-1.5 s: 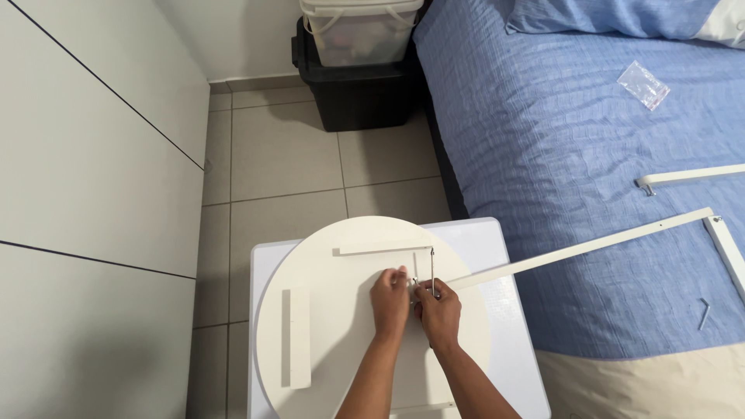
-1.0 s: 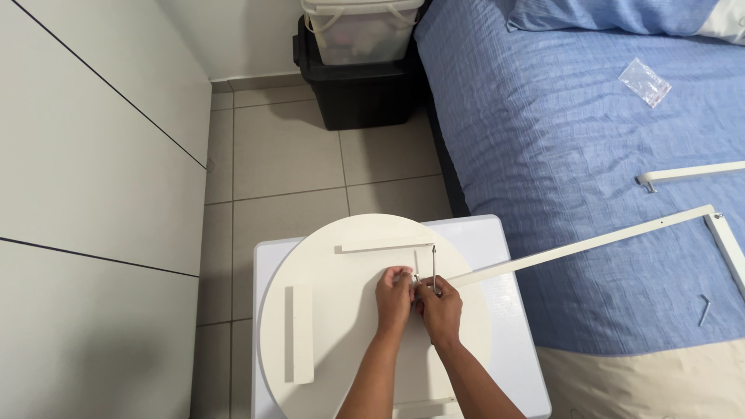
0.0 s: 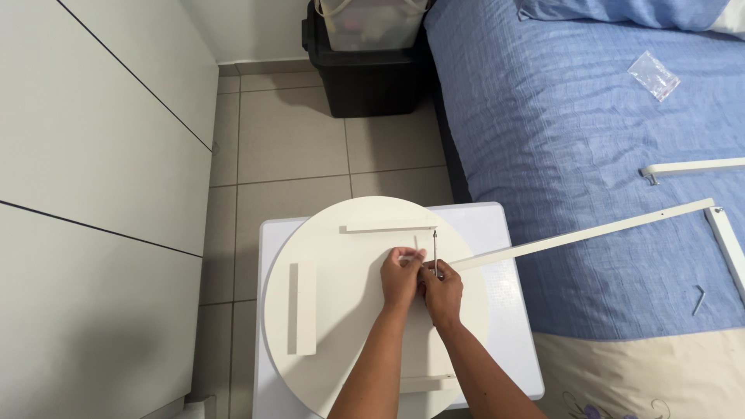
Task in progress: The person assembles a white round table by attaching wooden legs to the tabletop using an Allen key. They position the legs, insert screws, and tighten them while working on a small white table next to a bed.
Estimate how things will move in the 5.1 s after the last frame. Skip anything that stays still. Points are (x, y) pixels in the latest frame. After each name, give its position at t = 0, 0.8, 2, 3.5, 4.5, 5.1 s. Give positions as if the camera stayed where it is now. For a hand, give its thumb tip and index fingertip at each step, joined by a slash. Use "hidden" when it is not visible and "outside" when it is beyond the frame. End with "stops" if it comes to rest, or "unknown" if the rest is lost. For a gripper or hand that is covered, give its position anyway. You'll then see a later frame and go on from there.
dark-handled screwdriver: (436, 269) (437, 268) (465, 243) (469, 243) (488, 243) (486, 240)
long white table leg: (570, 237) (570, 236) (582, 223) (585, 218) (576, 222) (573, 220)
left hand: (417, 254)/(416, 259) (412, 250)/(414, 252) (429, 251)/(427, 239) (432, 244)/(422, 212) (423, 252)/(419, 222) (421, 247)/(418, 221)
right hand: (423, 268)/(420, 272) (422, 266)/(420, 270) (448, 252)/(456, 237) (451, 242)/(469, 224) (464, 246)/(485, 227) (463, 244)/(485, 227)

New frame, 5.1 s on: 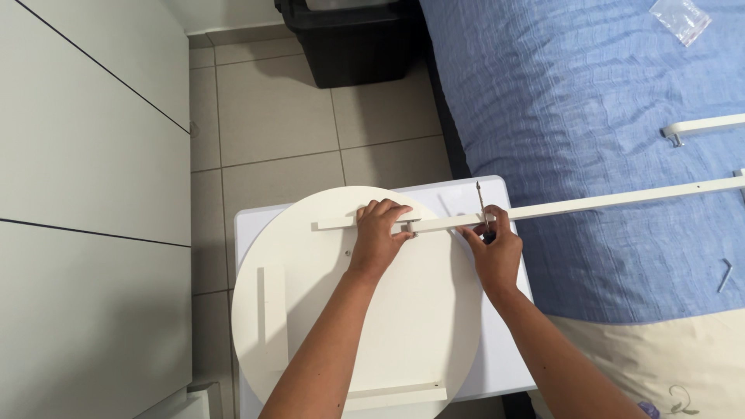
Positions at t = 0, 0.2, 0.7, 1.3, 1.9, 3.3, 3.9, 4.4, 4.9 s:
dark-handled screwdriver: (485, 227) (485, 228) (438, 243) (437, 241) (470, 232) (477, 246) (476, 247) (474, 241) (468, 228)
silver screw: (410, 228) (410, 229) (410, 230) (411, 228) (410, 230) (411, 242) (412, 248) (440, 271) (440, 271)
left hand: (414, 238)/(410, 210) (414, 240)/(411, 210) (416, 234)/(413, 210) (411, 233)/(413, 208) (420, 242)/(414, 209) (418, 229)/(415, 241) (411, 238)/(413, 240) (420, 254)/(414, 234) (417, 229)/(410, 203)
right hand: (460, 232)/(484, 212) (463, 230)/(486, 210) (417, 232)/(415, 243) (416, 231)/(413, 237) (459, 215)/(460, 225) (460, 224)/(464, 242) (459, 224)/(466, 243) (460, 219)/(464, 237) (457, 205)/(458, 219)

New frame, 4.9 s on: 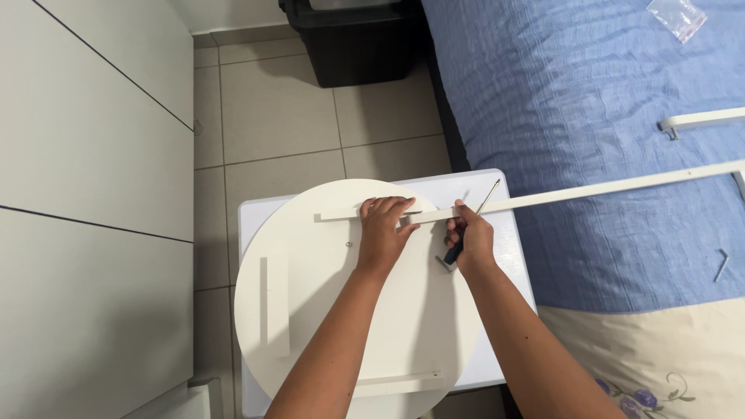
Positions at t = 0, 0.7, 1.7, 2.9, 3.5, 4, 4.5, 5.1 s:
dark-handled screwdriver: (469, 225) (471, 225) (458, 268) (437, 233) (434, 237) (443, 239) stops
long white table leg: (580, 192) (583, 199) (582, 202) (565, 205) (559, 205) (571, 204) stops
silver screw: (443, 263) (443, 263) (436, 267) (409, 231) (408, 231) (411, 231) stops
left hand: (419, 225)/(412, 199) (415, 225)/(414, 202) (416, 226)/(415, 204) (409, 226)/(413, 202) (407, 225)/(412, 203) (404, 222)/(414, 205) (408, 227)/(415, 211) (410, 225)/(409, 219)
right hand: (458, 202)/(459, 216) (460, 201)/(461, 214) (438, 272)/(444, 274) (416, 226)/(417, 235) (415, 237)/(415, 237) (416, 235)/(426, 239) (415, 233)/(420, 228) (416, 236)/(420, 237)

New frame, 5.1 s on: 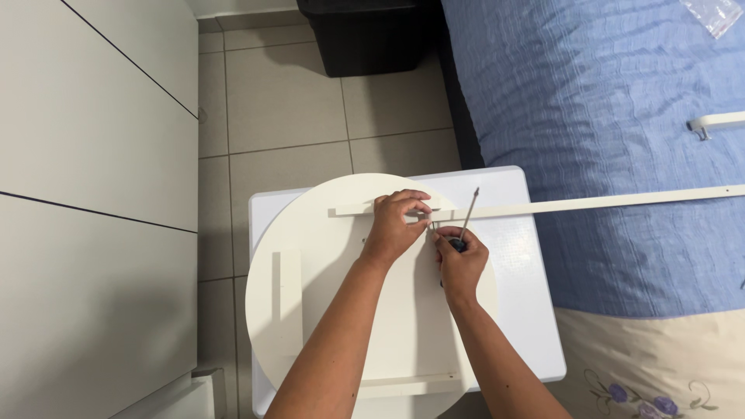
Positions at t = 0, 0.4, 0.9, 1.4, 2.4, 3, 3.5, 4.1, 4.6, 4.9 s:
dark-handled screwdriver: (461, 237) (465, 236) (468, 237) (470, 237) (457, 235) (484, 241) (557, 252) (561, 255) (519, 255) (495, 256)
long white table leg: (594, 203) (593, 197) (594, 196) (594, 195) (597, 192) (622, 198) (603, 209) (563, 236) stops
round white tabletop: (369, 301) (369, 301) (369, 301) (369, 301) (369, 301) (369, 301) (369, 301) (373, 308) (331, 313) (307, 319)
small white rectangular table: (403, 287) (403, 287) (403, 287) (403, 287) (403, 287) (403, 287) (400, 284) (402, 289) (360, 294) (333, 299)
silver screw: (436, 228) (434, 230) (434, 230) (434, 230) (429, 230) (374, 225) stops
left hand: (430, 224)/(429, 217) (429, 225)/(429, 222) (430, 223)/(430, 219) (432, 228)/(429, 220) (427, 226)/(428, 201) (426, 226)/(427, 201) (422, 228)/(418, 197) (243, 254)/(255, 268) (192, 263)/(224, 278) (170, 268)/(197, 284)
right hand: (435, 235)/(438, 236) (436, 233)/(447, 240) (437, 232)/(449, 239) (439, 230)/(453, 236) (432, 232)/(436, 238) (466, 230)/(461, 233) (545, 237)/(539, 241) (546, 246)/(539, 248) (505, 244)/(498, 243) (480, 246)/(473, 247)

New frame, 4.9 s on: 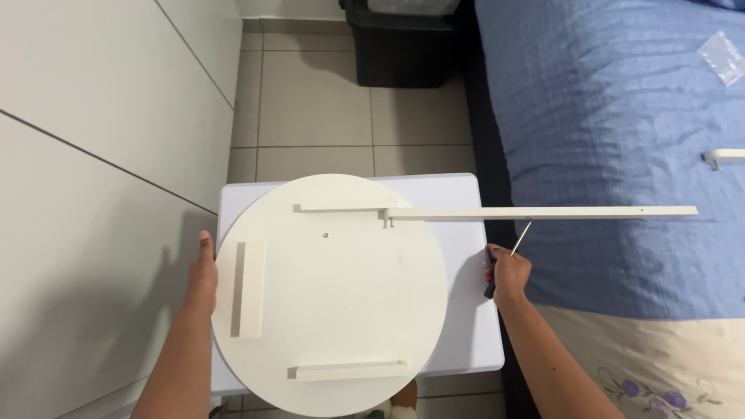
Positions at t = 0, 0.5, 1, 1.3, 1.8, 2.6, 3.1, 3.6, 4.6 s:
dark-handled screwdriver: (509, 258) (519, 241) (495, 242) (478, 235) (472, 233) (474, 242) (475, 244) (473, 249) (545, 238)
long white table leg: (542, 213) (536, 209) (514, 213) (492, 207) (477, 200) (487, 206) (488, 210) (471, 205) (497, 212)
round white tabletop: (329, 294) (326, 293) (299, 294) (281, 291) stops
small white rectangular table: (354, 280) (348, 278) (319, 278) (302, 274) stops
left hand: (205, 232)/(223, 253) (204, 228)/(220, 265) (185, 231)/(187, 272) (158, 232)/(150, 232) (340, 233)/(331, 200) (336, 224)/(337, 202) (340, 222)/(343, 201) (337, 221)/(340, 200) (350, 224)/(351, 203)
right hand: (495, 248)/(488, 248) (548, 215)/(509, 216) (491, 212)/(489, 217) (472, 207)/(470, 214) (464, 205)/(465, 210) (469, 212)/(468, 219) (470, 214)/(469, 220) (459, 230)/(456, 237) (561, 216)/(536, 217)

